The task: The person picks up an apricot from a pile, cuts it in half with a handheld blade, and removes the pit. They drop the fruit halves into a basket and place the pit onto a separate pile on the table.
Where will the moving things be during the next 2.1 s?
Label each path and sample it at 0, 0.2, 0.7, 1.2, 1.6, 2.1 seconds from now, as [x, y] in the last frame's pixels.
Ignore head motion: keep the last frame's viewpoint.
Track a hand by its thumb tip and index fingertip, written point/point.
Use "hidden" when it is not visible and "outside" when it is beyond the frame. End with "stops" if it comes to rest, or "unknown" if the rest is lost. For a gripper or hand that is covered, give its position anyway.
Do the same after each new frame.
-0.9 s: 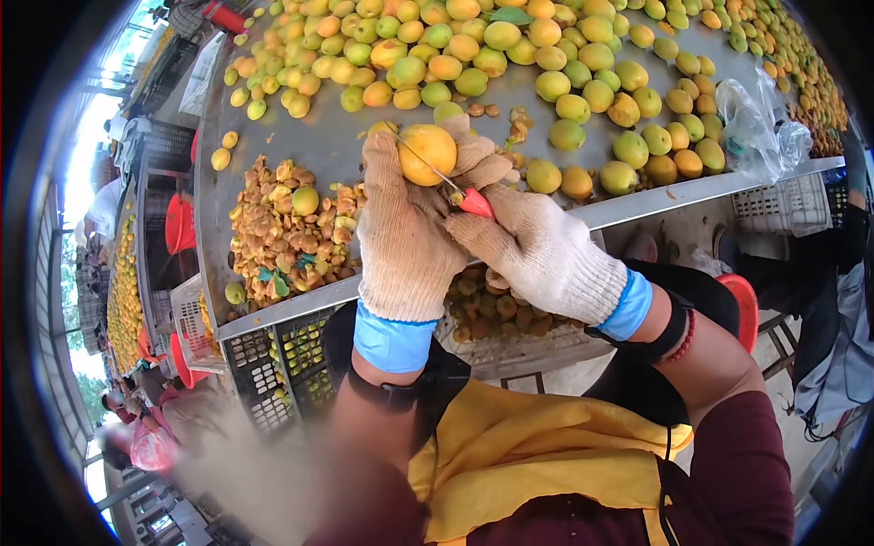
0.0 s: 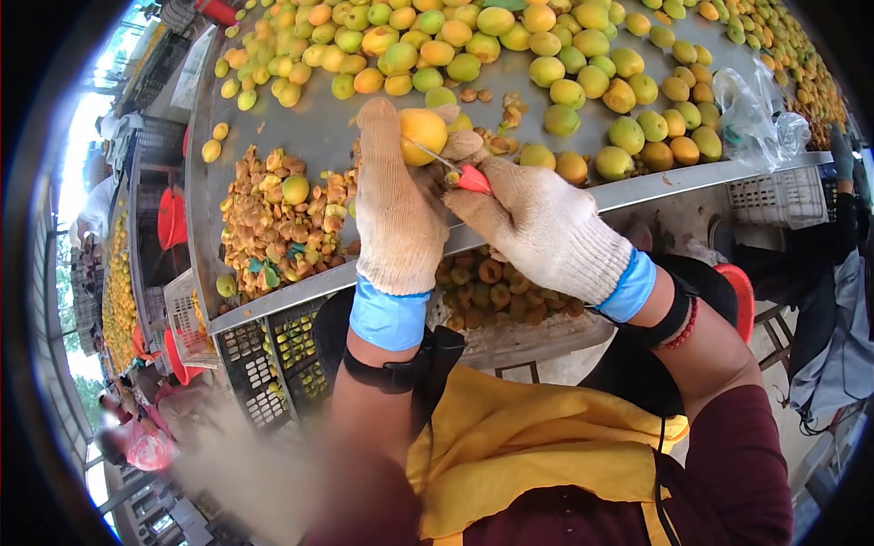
left hand: [377, 109]/[440, 110] [395, 111]/[441, 118] [377, 104]/[440, 104] [373, 116]/[447, 119] [400, 103]/[459, 105] [380, 106]/[452, 104]
right hand: [455, 207]/[476, 196] [467, 210]/[485, 198] [474, 194]/[496, 198] [472, 206]/[488, 192] [472, 209]/[467, 178] [465, 198]/[491, 189]

